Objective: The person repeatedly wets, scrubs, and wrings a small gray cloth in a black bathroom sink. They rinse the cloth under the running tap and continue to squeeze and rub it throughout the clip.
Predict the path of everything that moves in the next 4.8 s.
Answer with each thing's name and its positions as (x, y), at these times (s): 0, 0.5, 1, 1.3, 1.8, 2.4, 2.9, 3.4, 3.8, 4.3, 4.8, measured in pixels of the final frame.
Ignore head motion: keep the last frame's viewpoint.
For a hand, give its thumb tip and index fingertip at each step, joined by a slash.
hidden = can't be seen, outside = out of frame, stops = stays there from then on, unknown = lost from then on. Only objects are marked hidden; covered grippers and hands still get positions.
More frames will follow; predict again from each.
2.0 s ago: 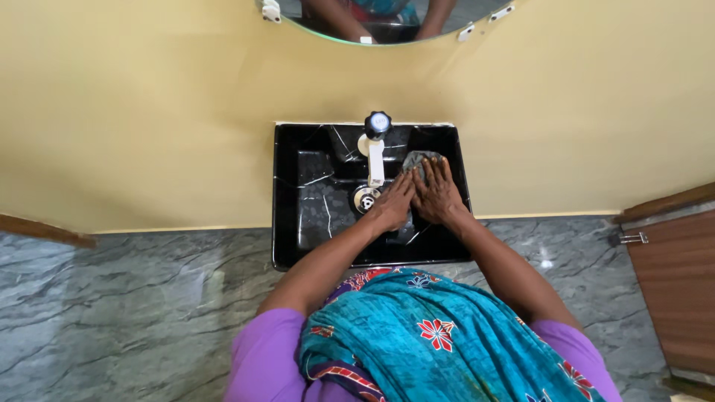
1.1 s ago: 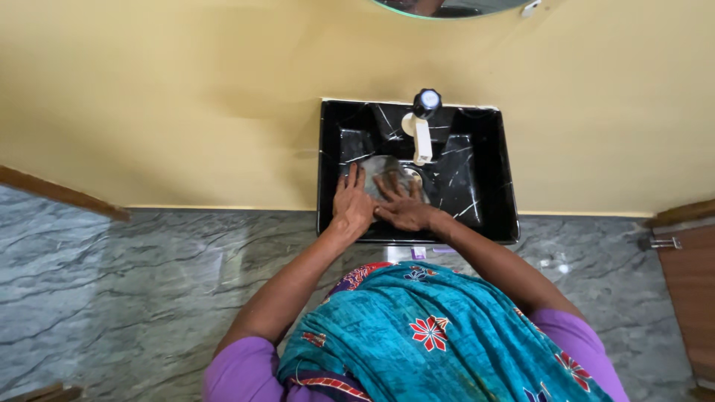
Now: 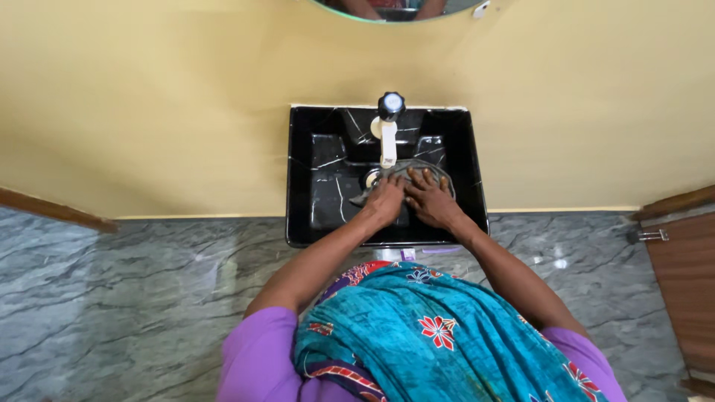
small gray cloth: (407, 174) (412, 189) (422, 112) (415, 107) (420, 115) (399, 144) (337, 112) (330, 138) (326, 135) (332, 189) (320, 182)
left hand: (403, 197)/(403, 180) (392, 181)/(392, 170) (416, 172)/(396, 139) (424, 168)/(398, 130) (429, 177)/(406, 134) (375, 190)/(350, 152) (336, 141)/(321, 96) (316, 156)/(310, 135) (317, 142)/(311, 123) (314, 187)/(317, 190) (303, 154)/(302, 151)
right hand: (408, 201)/(403, 183) (437, 183)/(434, 171) (407, 135)/(411, 103) (407, 130)/(404, 107) (421, 135)/(414, 109) (398, 176)/(385, 150) (340, 140)/(347, 104) (334, 166)/(324, 149) (314, 159)/(309, 137) (343, 203)/(322, 184) (341, 199)/(342, 181)

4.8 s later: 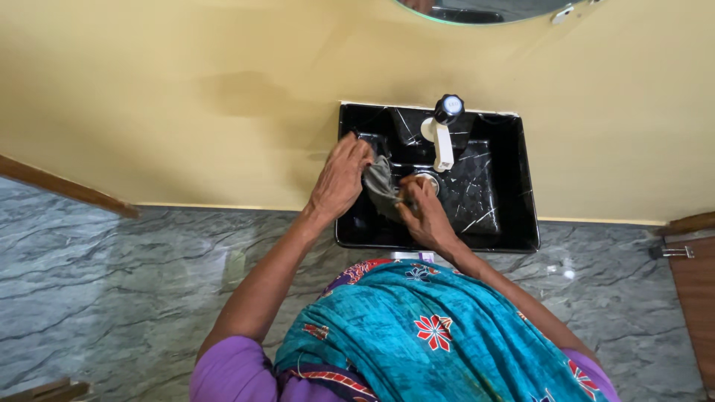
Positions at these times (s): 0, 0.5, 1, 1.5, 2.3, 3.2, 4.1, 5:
small gray cloth: (381, 185) (433, 197) (402, 183) (384, 179) (467, 195) (480, 157) (481, 202) (469, 200)
left hand: (368, 157)/(367, 154) (413, 186)/(418, 165) (409, 210)/(393, 182) (389, 212)/(373, 185) (456, 220)/(455, 192) (479, 181)/(484, 160) (471, 203)/(478, 190) (453, 209)/(449, 184)
right hand: (399, 204)/(402, 186) (460, 201)/(475, 173) (415, 212)/(406, 183) (397, 213)/(385, 184) (475, 225)/(468, 199) (477, 189)/(478, 160) (488, 207)/(490, 193) (506, 200)/(502, 190)

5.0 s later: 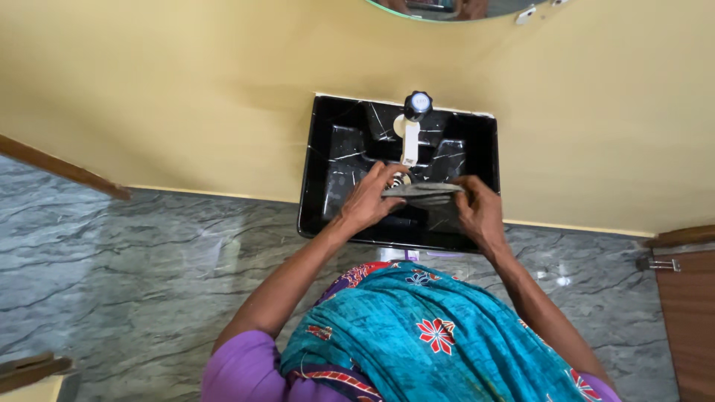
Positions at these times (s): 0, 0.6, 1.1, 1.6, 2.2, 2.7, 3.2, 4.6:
small gray cloth: (422, 192) (408, 179) (387, 212) (389, 199) (394, 185) (416, 181) (428, 170) (368, 181)
left hand: (403, 199)/(402, 175) (352, 163)/(374, 150) (359, 200)/(363, 191) (377, 220)/(383, 193) (394, 204)/(391, 176) (428, 211)/(415, 191) (449, 199)/(432, 170) (353, 181)/(360, 157)
right hand: (459, 194)/(458, 185) (470, 176)/(465, 166) (431, 216)/(429, 211) (401, 218)/(398, 196) (406, 198)/(403, 177) (427, 197)/(437, 168) (434, 169)/(440, 140) (383, 207)/(402, 195)

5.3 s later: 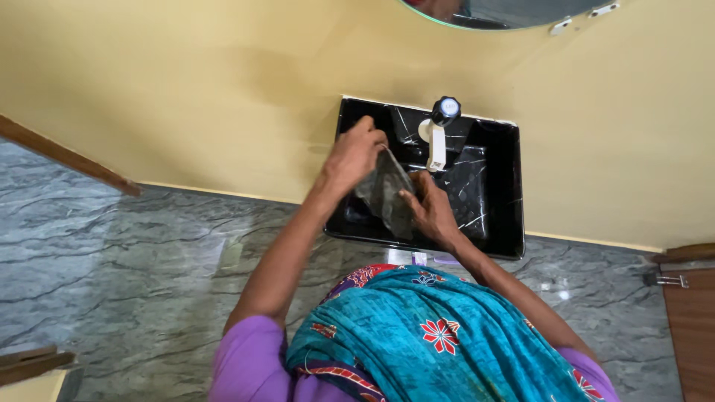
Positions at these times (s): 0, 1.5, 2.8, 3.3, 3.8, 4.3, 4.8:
small gray cloth: (387, 192) (367, 157) (471, 173) (481, 149) (495, 191) (479, 230) (403, 225)
left hand: (381, 145)/(386, 142) (369, 166)/(367, 147) (467, 212)/(468, 175) (473, 191)/(477, 155) (478, 222)/(490, 208) (460, 233)/(462, 230) (385, 223)/(389, 220)
right hand: (402, 193)/(409, 181) (376, 200)/(363, 188) (479, 208)/(475, 185) (487, 174)/(485, 154) (502, 217)/(499, 203) (483, 242)/(482, 242) (408, 235)/(408, 232)

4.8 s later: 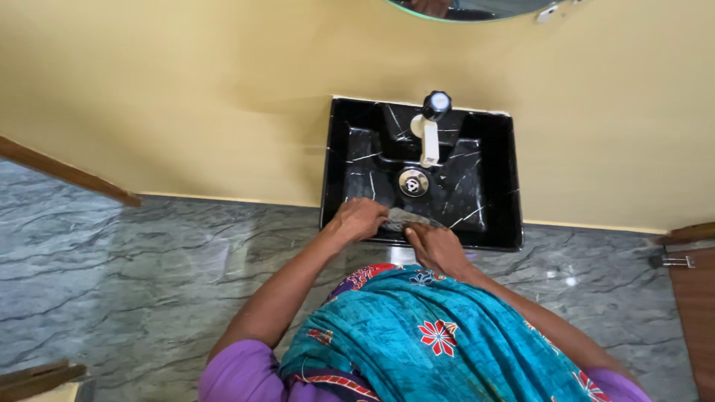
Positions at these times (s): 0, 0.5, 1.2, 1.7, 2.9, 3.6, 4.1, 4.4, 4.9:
small gray cloth: (402, 220) (377, 194) (388, 196) (376, 174) (453, 177) (455, 166) (421, 210) (390, 199) (365, 146)
left hand: (384, 219)/(387, 216) (365, 212)/(363, 210) (365, 188)/(372, 170) (383, 193)/(378, 166) (467, 204)/(462, 181) (470, 190)/(459, 169) (432, 226)/(427, 224) (394, 210)/(390, 209) (376, 160)/(364, 142)
right hand: (407, 230)/(407, 227) (375, 222)/(374, 201) (413, 198)/(408, 190) (397, 206)/(385, 182) (466, 206)/(470, 177) (465, 193)/(464, 163) (442, 230)/(430, 223) (401, 230)/(397, 216) (355, 200)/(351, 183)

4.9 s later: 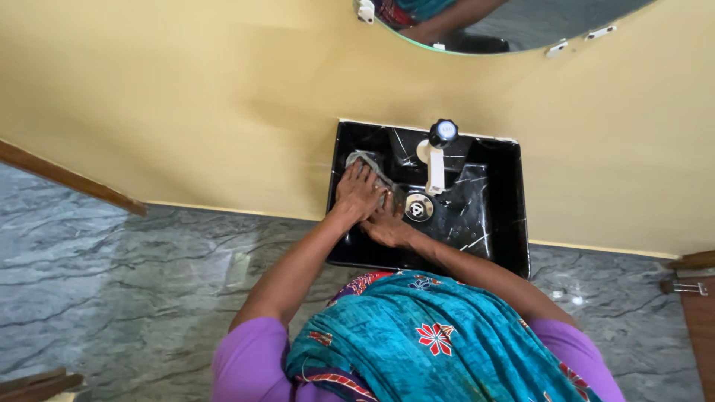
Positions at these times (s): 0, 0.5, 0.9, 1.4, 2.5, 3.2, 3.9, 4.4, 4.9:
small gray cloth: (373, 173) (372, 166) (389, 207) (474, 174) (468, 156) (466, 157) (467, 144) stops
left hand: (384, 187)/(372, 169) (385, 179)/(373, 159) (382, 227)/(384, 205) (448, 197)/(447, 188) (484, 205)/(472, 175) (479, 204)/(465, 177) (471, 187)/(461, 159) (473, 187)/(461, 158) (466, 190)/(462, 163)
right hand: (362, 227)/(358, 209) (363, 212)/(356, 191) (411, 236)/(394, 217) (502, 186)/(482, 166) (493, 179)/(471, 154) (489, 178)/(468, 152) (483, 162)/(466, 135) (481, 160)/(465, 135) (478, 166)/(464, 136)

